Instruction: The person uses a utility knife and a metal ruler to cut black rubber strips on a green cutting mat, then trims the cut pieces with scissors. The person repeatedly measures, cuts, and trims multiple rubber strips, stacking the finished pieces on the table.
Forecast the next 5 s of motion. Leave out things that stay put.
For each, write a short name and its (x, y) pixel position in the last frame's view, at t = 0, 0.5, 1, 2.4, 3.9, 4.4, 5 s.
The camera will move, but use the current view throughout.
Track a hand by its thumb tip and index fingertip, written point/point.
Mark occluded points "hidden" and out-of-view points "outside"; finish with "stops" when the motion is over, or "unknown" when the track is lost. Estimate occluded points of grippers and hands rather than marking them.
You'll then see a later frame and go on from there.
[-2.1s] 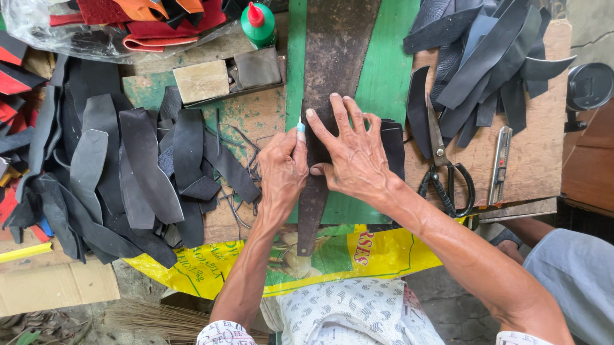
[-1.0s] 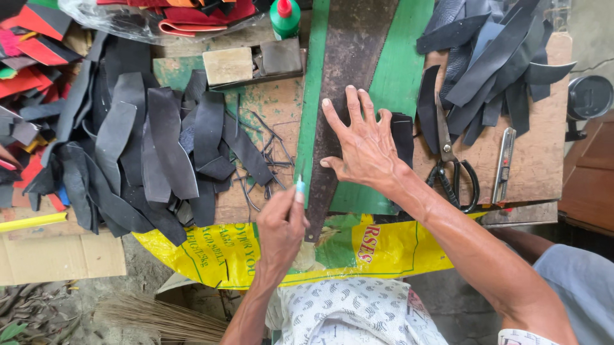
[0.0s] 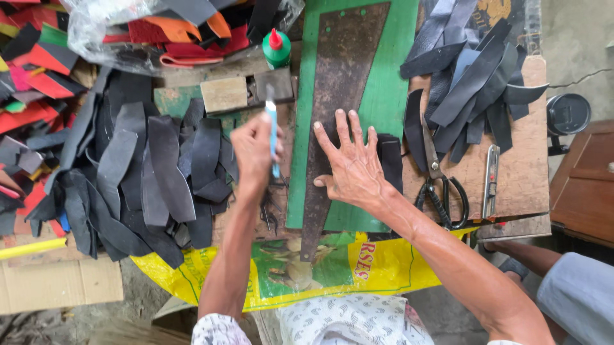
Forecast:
light blue utility knife: (272, 125) (270, 114) (263, 107) (279, 116) (308, 139) (310, 142) (308, 181)
left hand: (269, 115)/(281, 134) (268, 121)/(264, 117) (273, 118)/(271, 120) (275, 123)/(271, 118) (309, 142)/(314, 137) (310, 145)/(312, 140) (307, 187)/(308, 182)

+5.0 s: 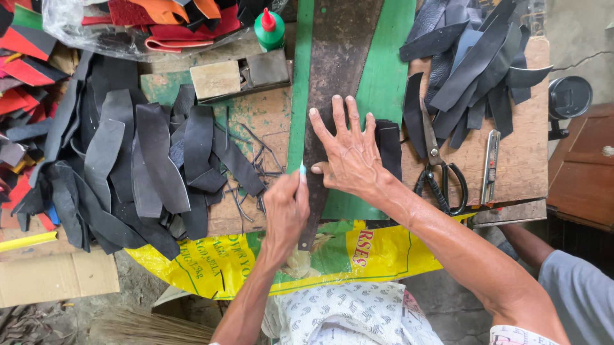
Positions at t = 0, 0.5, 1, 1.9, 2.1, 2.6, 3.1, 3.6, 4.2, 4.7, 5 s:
light blue utility knife: (302, 171) (296, 156) (302, 129) (303, 129) (304, 133) (297, 196) (300, 129) (301, 127) (302, 129) (299, 175) (286, 192)
left hand: (302, 177)/(303, 172) (296, 164)/(299, 157) (301, 132)/(305, 125) (304, 136)/(305, 134) (304, 140)/(306, 140) (298, 203)/(298, 195) (301, 134)/(307, 130) (301, 132)/(305, 125) (303, 133)/(304, 134) (299, 184)/(302, 178) (292, 198)/(290, 190)

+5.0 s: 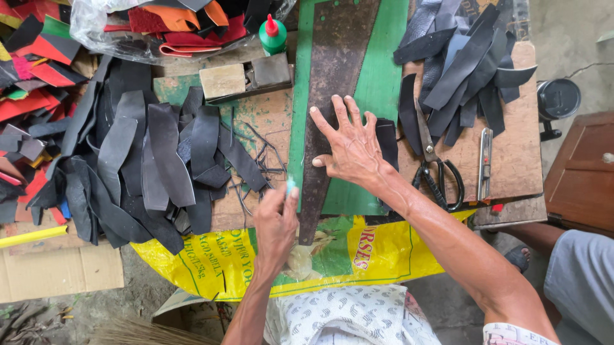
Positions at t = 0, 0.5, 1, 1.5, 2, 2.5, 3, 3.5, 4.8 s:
light blue utility knife: (290, 186) (246, 160) (286, 225) (238, 214) (211, 210) (209, 209) (243, 210) (280, 189) (294, 170)
rusty saw blade: (332, 86) (332, 86) (330, 82) (314, 91) (303, 103) (305, 105) (326, 93) (335, 90) (336, 77)
black rubber strip: hidden hidden hidden (316, 150) (316, 133) (312, 142) (463, 123) (420, 122) (515, 65)
curved dark rubber strip: (513, 77) (513, 77) (513, 77) (513, 77) (513, 77) (513, 77) (513, 77) (513, 77) (538, 27)
left hand: (295, 191)/(294, 184) (254, 156)/(251, 166) (299, 222)/(291, 229) (257, 210)/(259, 207) (232, 202)/(236, 197) (229, 200)/(231, 195) (260, 206)/(262, 203) (288, 198)/(277, 184) (298, 176)/(290, 161)
right hand: (317, 166)/(314, 109) (316, 167)/(313, 110) (318, 158)/(321, 110) (344, 166)/(346, 154) (313, 150)/(318, 135) (312, 152)/(316, 135) (466, 114)/(482, 100) (411, 156)/(425, 118) (509, 72)/(516, 57)

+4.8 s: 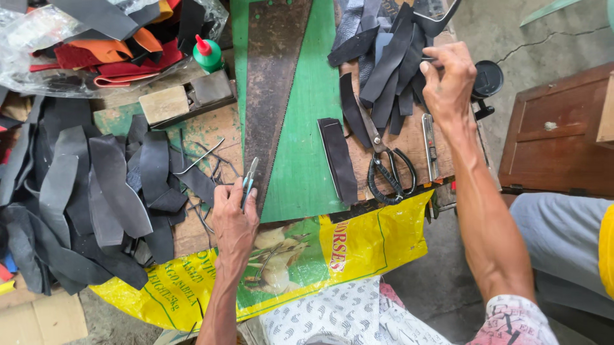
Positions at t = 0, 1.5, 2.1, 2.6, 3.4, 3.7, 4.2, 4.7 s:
light blue utility knife: (248, 186) (229, 209) (230, 210) (225, 229) (232, 230) (208, 226) (178, 227) (183, 228)
rusty saw blade: (269, 91) (269, 91) (269, 91) (263, 85) (261, 94) (259, 104) (240, 113) (242, 115)
black rubber strip: (340, 162) (340, 162) (340, 162) (340, 162) (339, 152) (341, 160) (302, 154) (283, 158)
left hand: (252, 191)/(242, 178) (235, 208)/(228, 202) (236, 212)/(229, 204) (240, 223)/(224, 212) (249, 226)/(235, 213) (226, 221)/(228, 216) (197, 218)/(201, 214) (201, 219)/(206, 215)
right hand: (423, 66)/(425, 53) (418, 69)/(424, 52) (448, 36)/(443, 26) (339, 134)/(353, 105) (336, 165)/(355, 145) (342, 150)/(350, 145) (327, 180)/(318, 163) (302, 183)/(290, 159)

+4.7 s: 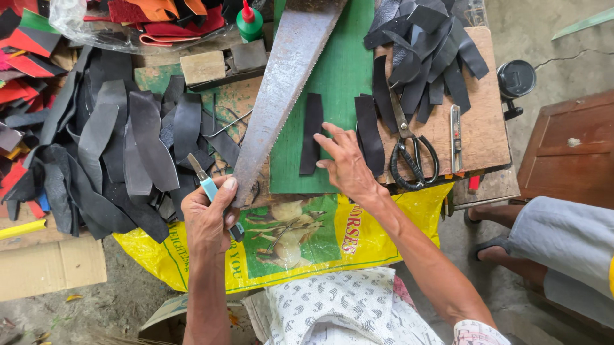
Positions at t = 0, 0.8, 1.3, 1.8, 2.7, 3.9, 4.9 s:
light blue utility knife: (210, 190) (275, 217) (278, 214) stops
rusty saw blade: (280, 84) (315, 90) (316, 87) (313, 86) stops
black rubber strip: (311, 134) (292, 137) (292, 137) hidden hidden hidden hidden
left hand: (229, 183)/(232, 180) (292, 212)/(293, 209) (293, 207)/(294, 206) stops
right hand: (324, 162)/(318, 136) (309, 138)/(306, 109) (309, 134)/(304, 105) (308, 133)/(302, 104) (292, 169)/(304, 105) (301, 167)/(301, 110) (301, 171)/(303, 111)

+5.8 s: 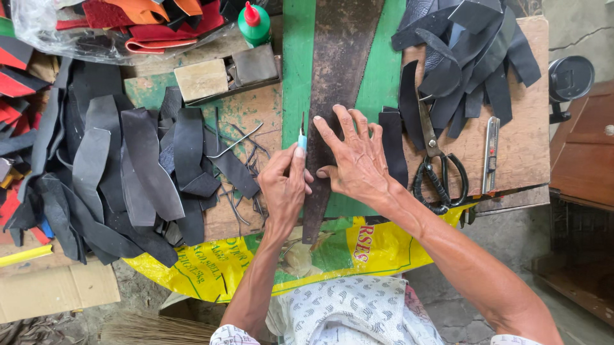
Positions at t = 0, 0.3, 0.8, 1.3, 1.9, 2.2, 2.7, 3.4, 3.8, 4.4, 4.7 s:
light blue utility knife: (302, 142) (305, 134) (246, 127) (228, 143) (214, 165) (220, 172) (225, 169) (210, 109) (207, 110) (192, 96) (238, 98)
green bottle with red nozzle: (254, 25) (254, 25) (254, 25) (254, 25) outside (287, 39) (279, 51) (270, 15) (255, 14) (255, 23) (255, 23)
left hand: (301, 151)/(303, 142) (304, 141)/(307, 134) (242, 123)/(255, 124) (226, 141)/(241, 143) (211, 165)/(227, 163) (218, 170)/(231, 163) (224, 172)/(233, 161) (210, 112)/(213, 100) (206, 113)/(209, 101) (198, 101)/(193, 88) (242, 112)/(237, 104)
right hand: (324, 176)/(318, 121) (323, 175)/(318, 119) (323, 176)/(318, 121) (319, 154)/(311, 110) (255, 20)/outside (302, 66)/outside (308, 48)/(247, 20) (279, 49)/outside (265, 33)/outside (275, 99)/(273, 51) (324, 115)/(331, 88)

